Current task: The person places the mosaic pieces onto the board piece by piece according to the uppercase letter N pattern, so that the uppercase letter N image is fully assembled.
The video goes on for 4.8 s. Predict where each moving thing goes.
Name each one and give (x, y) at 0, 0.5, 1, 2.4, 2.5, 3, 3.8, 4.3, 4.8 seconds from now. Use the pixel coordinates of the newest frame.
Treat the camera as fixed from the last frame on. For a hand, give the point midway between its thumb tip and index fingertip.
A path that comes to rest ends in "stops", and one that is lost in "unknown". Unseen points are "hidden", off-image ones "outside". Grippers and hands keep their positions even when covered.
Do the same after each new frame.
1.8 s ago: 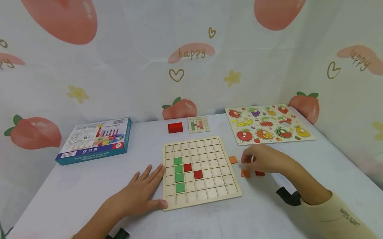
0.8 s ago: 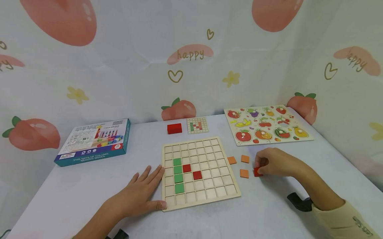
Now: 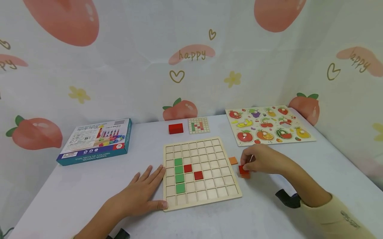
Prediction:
red square mosaic tile: (244, 171) (229, 171) (216, 176) (210, 183) stops
orange square mosaic tile: (246, 176) (246, 176) (246, 176) (246, 176) (246, 176) (244, 174) (244, 173) (242, 173) (233, 170)
right hand: (241, 170) (228, 171) (214, 175) (216, 176) (221, 173) (243, 177) (243, 175) (241, 173) (233, 169)

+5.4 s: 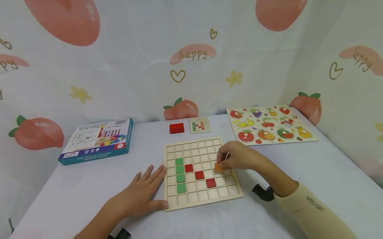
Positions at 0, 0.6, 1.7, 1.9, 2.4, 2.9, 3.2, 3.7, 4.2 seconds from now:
orange square mosaic tile: (219, 167) (210, 168) (209, 174) stops
orange square mosaic tile: hidden hidden (247, 161) (245, 161) (240, 161) (235, 160) (233, 158) (230, 154) (224, 154)
right hand: (219, 167) (208, 168) (236, 157) (242, 160) (234, 161) (234, 161) (233, 158) (229, 154) (222, 153)

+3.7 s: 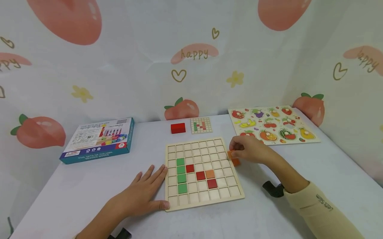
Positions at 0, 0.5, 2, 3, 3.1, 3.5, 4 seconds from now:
orange square mosaic tile: (231, 155) (225, 154) (208, 165) stops
right hand: (230, 155) (223, 153) (208, 166) (223, 159) (228, 159) (236, 164) (236, 162)

